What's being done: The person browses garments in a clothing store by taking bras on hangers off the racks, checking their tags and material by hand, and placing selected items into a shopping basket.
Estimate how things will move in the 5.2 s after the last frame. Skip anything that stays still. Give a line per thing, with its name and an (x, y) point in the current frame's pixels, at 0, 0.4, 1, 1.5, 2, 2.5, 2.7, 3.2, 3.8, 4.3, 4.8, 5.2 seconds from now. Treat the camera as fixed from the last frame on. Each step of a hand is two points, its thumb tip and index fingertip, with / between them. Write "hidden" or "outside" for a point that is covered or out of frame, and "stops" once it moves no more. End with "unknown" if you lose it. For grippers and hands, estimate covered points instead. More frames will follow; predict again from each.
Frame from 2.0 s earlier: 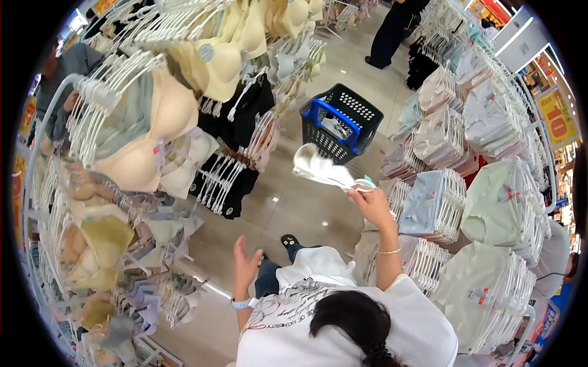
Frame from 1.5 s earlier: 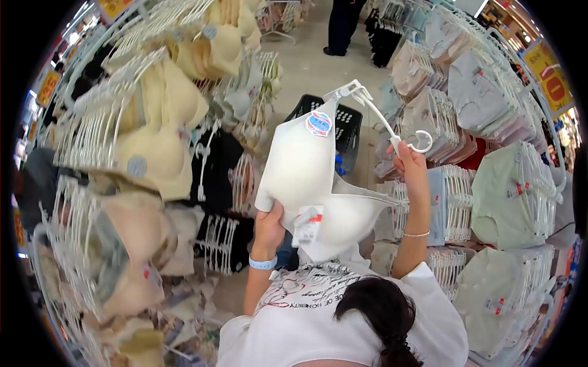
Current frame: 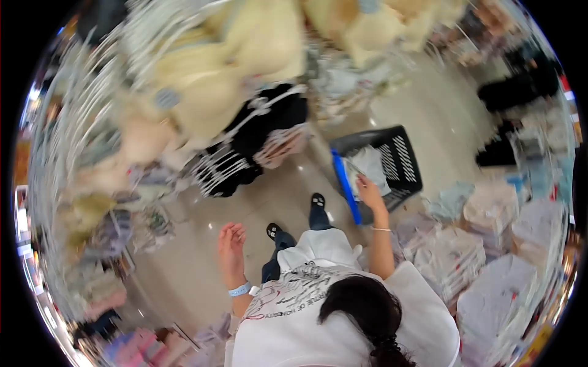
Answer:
cream bra on hanger: hidden hidden hidden hidden (160, 207) (149, 221) (159, 228) (156, 290) (136, 296) (156, 310) (153, 311) (163, 316)
left hand: (228, 231)/(232, 224) (180, 288)/(181, 282) (165, 309)/(164, 304) (162, 300)/(163, 297) (180, 295)/(181, 292) (178, 293)/(179, 290) (180, 301)/(181, 298) (161, 297)/(162, 296) (129, 301)/(131, 292) (162, 321)/(149, 304) (152, 319)/(148, 307) (162, 324)/(158, 311)
right hand: (358, 181)/(359, 175) (259, 180)/(263, 169) (158, 263)/(159, 257) (140, 221)/(141, 218) (147, 215)/(149, 213) (148, 223)/(150, 220) (161, 229)/(163, 226) (154, 293)/(157, 291) (157, 307)/(155, 299) (169, 317)/(168, 314) (169, 312)/(173, 307) (172, 318)/(174, 314)

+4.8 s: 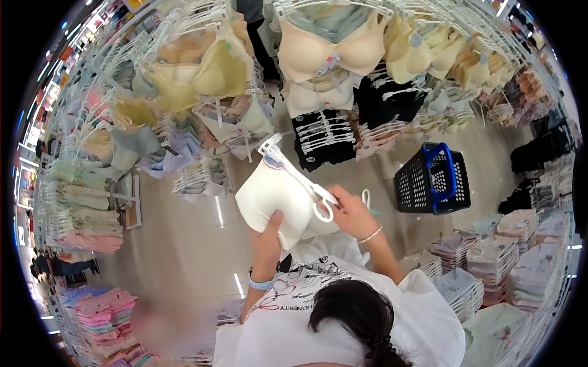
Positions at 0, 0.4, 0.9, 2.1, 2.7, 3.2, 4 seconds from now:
cream bra on hanger: (283, 204) (288, 220) (281, 235) (268, 245) (284, 218) (277, 228) (267, 260)
left hand: (281, 213)/(272, 199) (285, 230)/(277, 214) (280, 252)/(272, 232) (264, 249)/(252, 227) (277, 240)/(284, 226) (267, 241)/(283, 224) (248, 277)/(255, 231)
right hand: (324, 204)/(328, 201) (313, 222)/(311, 221) (303, 241)/(301, 227) (311, 261)/(299, 254) (344, 205)/(323, 205) (355, 212)/(328, 207) (286, 255)/(286, 218)

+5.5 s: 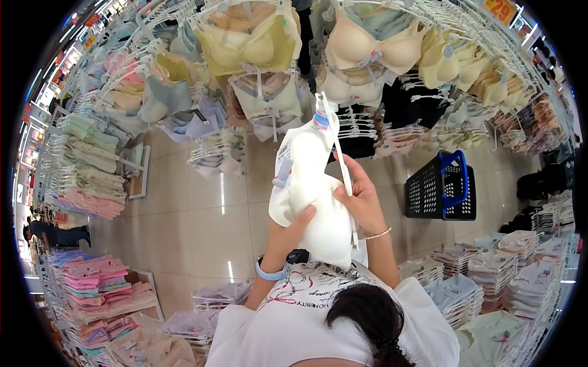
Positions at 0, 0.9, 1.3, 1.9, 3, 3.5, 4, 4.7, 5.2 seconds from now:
cream bra on hanger: (314, 197) (389, 230) (366, 216) (364, 222) (361, 217) (365, 237) (369, 248) stops
left hand: (313, 208)/(305, 186) (335, 205)/(366, 200) (336, 203)/(326, 174) (333, 199)/(310, 151) (299, 218)/(306, 209) (306, 201)/(307, 186) (326, 208)/(323, 196) (326, 210)/(336, 209) (324, 208)/(333, 210)
right hand: (332, 192)/(337, 158) (418, 130)/(400, 143) (358, 113)/(345, 129) (369, 137)/(355, 163) (399, 147)/(402, 158) (401, 152)/(380, 204) (426, 178)/(358, 215) (416, 174)/(359, 215) (409, 173)/(353, 214)

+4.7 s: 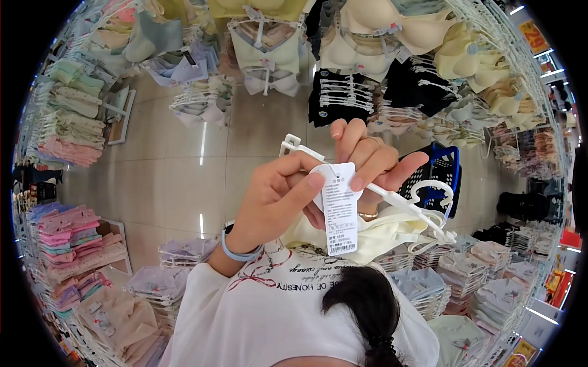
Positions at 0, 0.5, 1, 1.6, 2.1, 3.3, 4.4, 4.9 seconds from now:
cream bra on hanger: (367, 236) (364, 239) (361, 240) (345, 248) (321, 258) (260, 149) (306, 130) (271, 109)
left hand: (317, 176)/(329, 178) (315, 174)/(326, 178) (307, 176)/(316, 183) (281, 184)/(280, 177) (279, 222)/(283, 205) (213, 121)/(247, 111) (244, 174)/(243, 177) (249, 179)/(250, 181)
right hand: (430, 158)/(358, 191) (423, 154)/(351, 189) (414, 157)/(340, 194) (397, 153)/(327, 191) (350, 143)/(293, 190) (330, 61)/(336, 80) (295, 137)/(294, 142) (288, 102)/(288, 103)

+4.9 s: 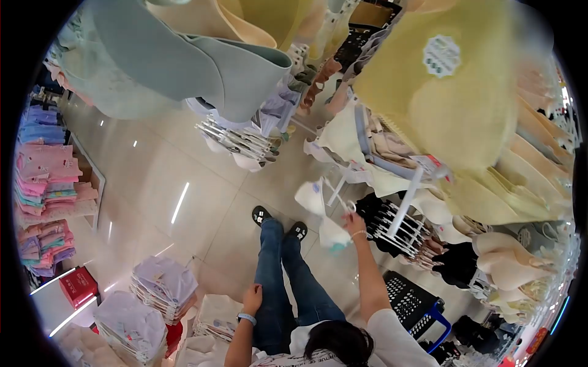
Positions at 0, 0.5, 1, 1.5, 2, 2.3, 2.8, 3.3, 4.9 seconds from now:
cream bra on hanger: (323, 217) (328, 174) (313, 178) (323, 179) stops
pale gray-white bra on hanger: (329, 158) (329, 158) (329, 158) (329, 158) (358, 207) (351, 230) (287, 259) (331, 340) (342, 354)
left hand: (260, 287)/(260, 286) (303, 235)/(303, 233) (365, 174)/(358, 164) (364, 172)/(357, 166) (373, 207)/(371, 203) (357, 237)/(359, 234) (278, 264)/(269, 256) outside/(251, 361) outside
right hand: (346, 216)/(345, 216) (345, 183)/(345, 180) (370, 183)/(372, 175) (368, 180)/(371, 174) (370, 211)/(370, 208) (356, 243)/(356, 242) (306, 283)/(308, 281) outside outside

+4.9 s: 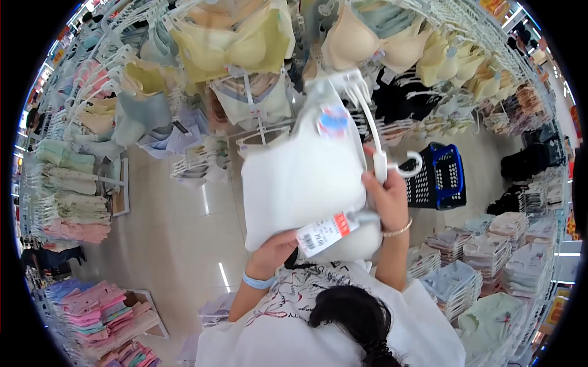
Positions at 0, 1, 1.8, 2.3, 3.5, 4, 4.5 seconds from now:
pale gray-white bra on hanger: (308, 188) (325, 226) (314, 221) (345, 261) (460, 247) (400, 248) (340, 297)
left hand: (282, 226)/(284, 199) (339, 274)/(344, 248) (318, 250)/(315, 217) unknown
right hand: (362, 178)/(366, 152) (351, 170)/(344, 160) (364, 223)/(369, 220) (406, 200)/(429, 178) (439, 133)/(418, 139) (435, 161)/(427, 128) (318, 244)/(343, 209)

